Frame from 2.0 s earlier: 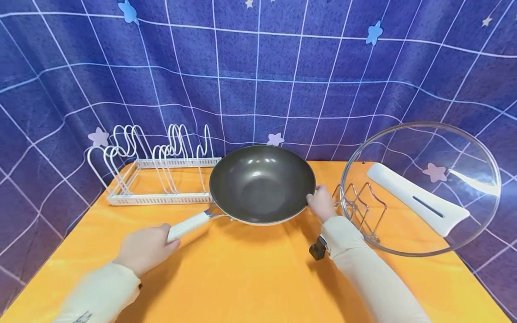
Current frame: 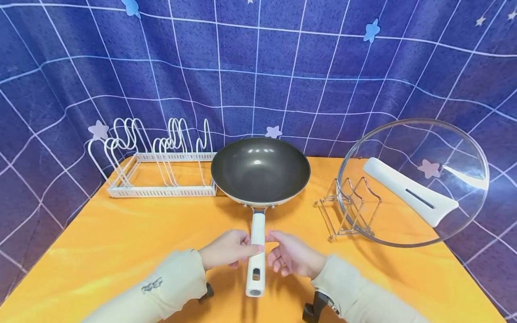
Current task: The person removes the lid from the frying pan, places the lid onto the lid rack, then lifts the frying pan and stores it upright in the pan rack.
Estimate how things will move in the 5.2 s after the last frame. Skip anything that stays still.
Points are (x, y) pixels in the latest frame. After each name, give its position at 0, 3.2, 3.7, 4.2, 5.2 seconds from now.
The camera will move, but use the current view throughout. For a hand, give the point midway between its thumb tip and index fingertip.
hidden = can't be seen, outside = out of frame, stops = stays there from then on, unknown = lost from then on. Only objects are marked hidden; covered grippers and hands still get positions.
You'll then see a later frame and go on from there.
white frying pan with dark interior: (260, 175) (246, 122) (242, 109) (236, 101) (228, 93)
right hand: (258, 238) (245, 257) (236, 248) (238, 253) (243, 243)

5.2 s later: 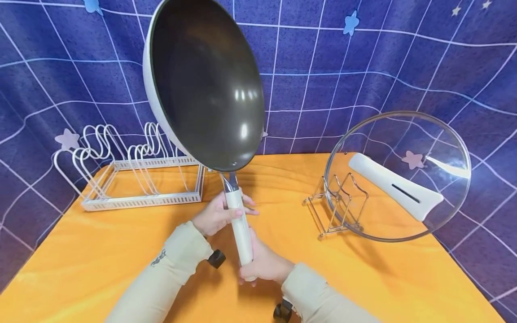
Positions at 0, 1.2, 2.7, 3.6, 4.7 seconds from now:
white frying pan with dark interior: (206, 93) (212, 113) (234, 85) (171, 83) (114, 94)
left hand: (241, 208) (237, 215) (239, 198) (216, 204) (172, 217)
right hand: (232, 251) (227, 273) (226, 257) (204, 253) (171, 276)

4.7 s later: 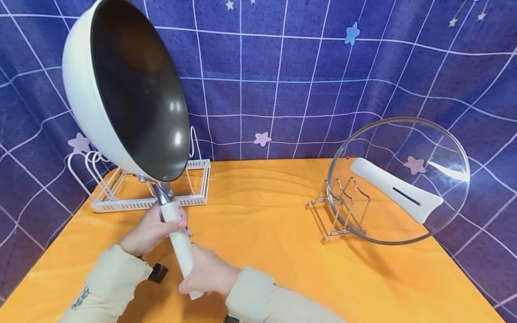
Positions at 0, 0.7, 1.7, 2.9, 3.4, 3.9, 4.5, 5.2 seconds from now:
white frying pan with dark interior: (129, 100) (119, 101) (154, 109) (180, 124) (180, 125) (180, 130) (182, 139) (182, 144)
left hand: (180, 216) (172, 215) (184, 210) (194, 206) (195, 207) (195, 211) (196, 217) (197, 219)
right hand: (178, 274) (172, 276) (178, 275) (185, 275) (187, 276) (187, 279) (188, 283) (190, 284)

